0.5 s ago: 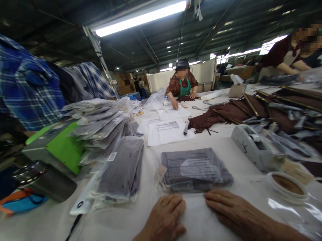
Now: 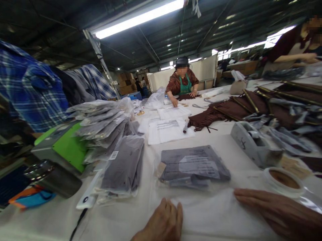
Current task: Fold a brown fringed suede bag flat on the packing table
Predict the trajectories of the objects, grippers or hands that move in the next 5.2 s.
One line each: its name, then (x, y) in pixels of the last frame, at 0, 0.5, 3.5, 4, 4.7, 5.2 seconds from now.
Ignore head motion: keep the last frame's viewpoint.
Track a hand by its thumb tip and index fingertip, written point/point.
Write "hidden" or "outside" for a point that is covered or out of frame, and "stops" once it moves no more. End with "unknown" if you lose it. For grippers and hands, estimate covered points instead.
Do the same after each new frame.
left hand: (177, 219)/(180, 206) (153, 209)/(164, 188) (209, 196)/(206, 174) (210, 200)/(207, 174) unknown

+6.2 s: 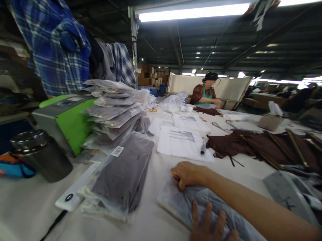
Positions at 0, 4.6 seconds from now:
fringed bag in frosted plastic sleeve: (206, 208) (123, 155)
right hand: (182, 190)/(178, 180) (294, 124)/(282, 120)

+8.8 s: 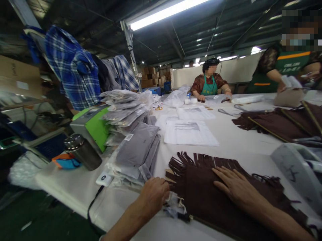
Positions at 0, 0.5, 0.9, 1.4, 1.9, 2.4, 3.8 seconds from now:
brown fringed suede bag: (221, 194) (223, 192) (225, 194) (228, 195) (234, 199) (235, 201) (224, 198)
left hand: (169, 190)/(169, 192) (166, 190)/(169, 181) (164, 183)/(165, 174) (163, 191)/(165, 190) (175, 200)/(179, 196) (181, 205)/(179, 202) (192, 191)/(181, 196)
right hand: (213, 183)/(210, 170) (183, 197)/(175, 177) (186, 191)/(173, 173) (186, 190)/(182, 189) (215, 198)/(209, 200) (264, 204)/(259, 194) (245, 200)/(242, 190)

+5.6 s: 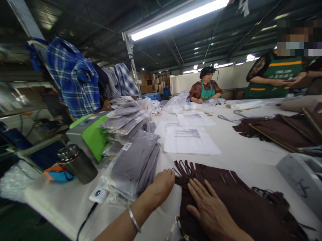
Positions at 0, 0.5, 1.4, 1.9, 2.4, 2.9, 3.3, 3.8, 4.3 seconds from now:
brown fringed suede bag: (229, 204) (233, 212) (233, 206) (238, 213) (241, 219) (214, 197) (213, 195) (211, 190) (206, 190)
right hand: (185, 207)/(184, 184) (193, 207)/(193, 184) (201, 197)/(197, 187) (226, 179)/(216, 177) (257, 190)/(244, 183) (231, 197)/(228, 182) outside (273, 200)/(240, 195) unknown

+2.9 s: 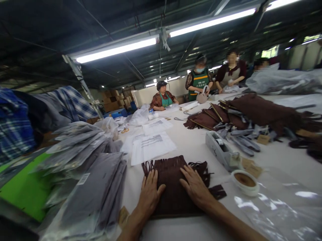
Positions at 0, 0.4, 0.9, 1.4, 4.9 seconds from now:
brown fringed suede bag: (174, 187) (171, 186) (169, 183) (169, 185) (172, 188)
left hand: (163, 186)/(158, 172) (179, 207)/(185, 194) (169, 199)/(180, 187) (175, 197)/(172, 176) (170, 214)/(176, 199)
right hand: (182, 180)/(181, 170) (218, 189)/(218, 201) (196, 168)/(184, 175) unknown

